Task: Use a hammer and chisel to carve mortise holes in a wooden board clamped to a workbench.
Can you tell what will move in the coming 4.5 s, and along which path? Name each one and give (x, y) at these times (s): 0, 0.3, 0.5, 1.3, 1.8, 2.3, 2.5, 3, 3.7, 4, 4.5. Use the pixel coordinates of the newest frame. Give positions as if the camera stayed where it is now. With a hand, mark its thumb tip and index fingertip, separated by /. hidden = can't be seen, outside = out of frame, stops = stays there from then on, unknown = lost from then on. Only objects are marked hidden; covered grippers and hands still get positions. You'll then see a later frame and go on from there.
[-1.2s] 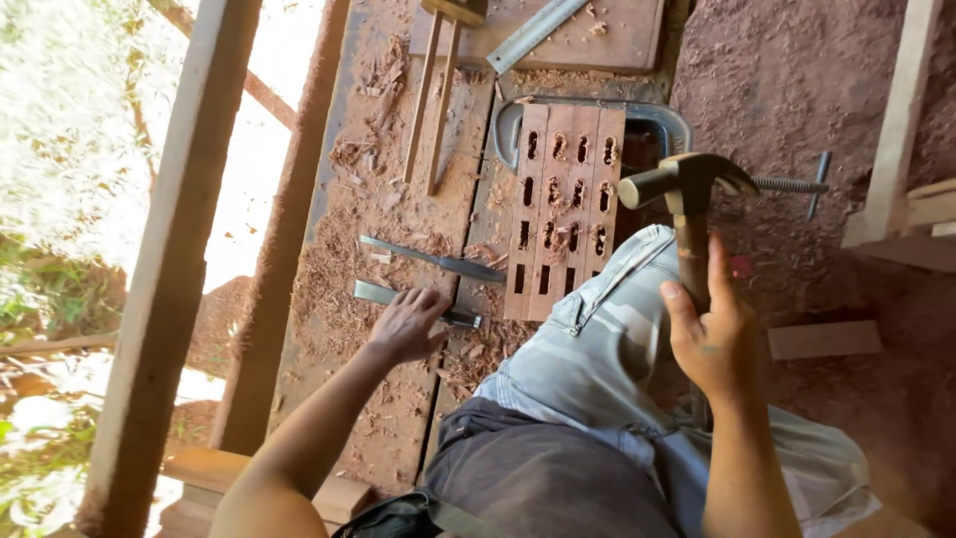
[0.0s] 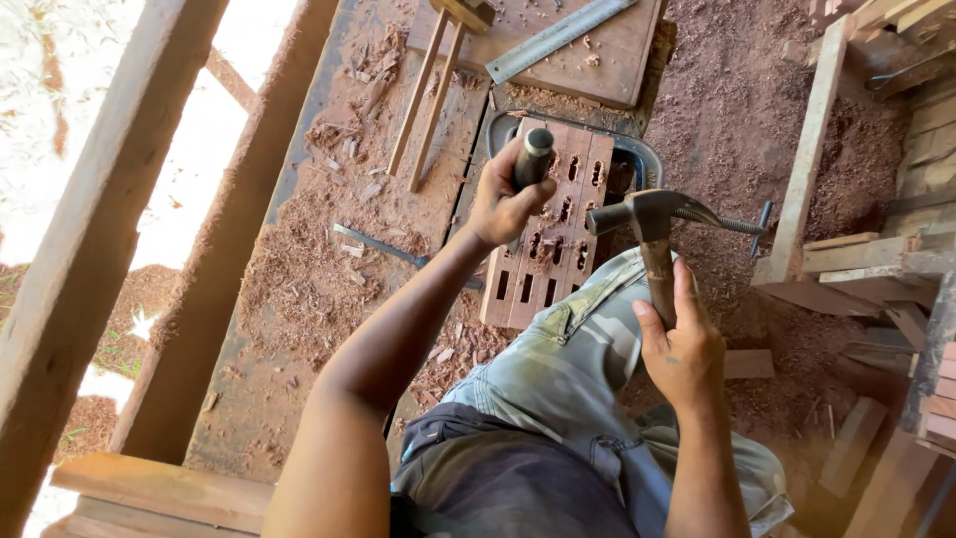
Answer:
claw hammer with wooden handle: (659, 272) (658, 275) (657, 273) (664, 272) (678, 271) (678, 270) (679, 267) (680, 271) (685, 271) (809, 297) (794, 338)
wide chisel with metal-capped handle: (527, 176) (488, 169) (486, 204) (550, 218) (559, 233) (552, 225) (558, 224) (552, 207) (554, 215) (557, 223) (549, 226)
left hand: (560, 177)/(556, 158) (490, 148)/(496, 143) (524, 199)/(502, 183) (586, 235)/(571, 228) (596, 250)/(577, 242) (589, 240)/(569, 234) (591, 244)/(573, 235) (588, 229)/(572, 223) (582, 239)/(577, 226) (579, 243)/(570, 235) (570, 245)/(556, 238)
right hand: (636, 304)/(675, 262) (636, 306)/(677, 263) (637, 307)/(676, 265) (640, 307)/(680, 265) (646, 303)/(692, 263) (650, 302)/(693, 262) (650, 299)/(694, 257) (655, 301)/(696, 257) (665, 298)/(699, 254) (754, 311)/(842, 266) (730, 333)/(806, 287)

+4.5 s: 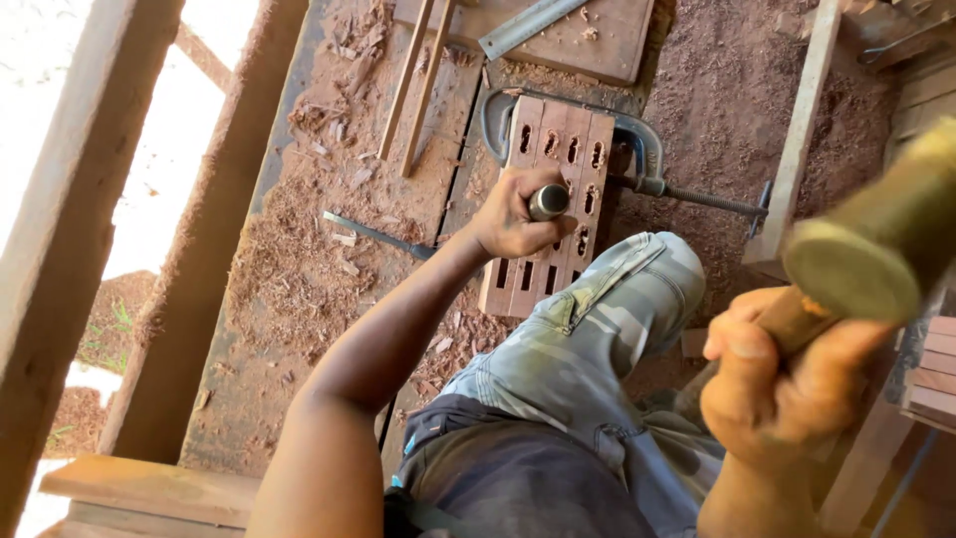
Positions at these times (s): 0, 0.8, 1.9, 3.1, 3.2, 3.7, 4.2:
claw hammer with wooden handle: (799, 317) (633, 288) (643, 284) (589, 265) (625, 250) (647, 256) (652, 272)
wide chisel with metal-capped handle: (544, 205) (559, 254) (553, 173) (526, 204) (532, 202) (536, 263) (570, 183)
left hand: (565, 225)/(551, 217) (578, 258)/(574, 240) (584, 195)/(562, 193) (559, 238)/(552, 219) (559, 230)/(548, 219) (558, 269)/(557, 256) (603, 205)/(590, 198)
right hand: (731, 312)/(815, 265) (618, 320)/(649, 269) (620, 315)/(658, 271) (588, 310)/(604, 257) (615, 314)/(643, 259) (623, 293)/(655, 247) (636, 299)/(666, 255)

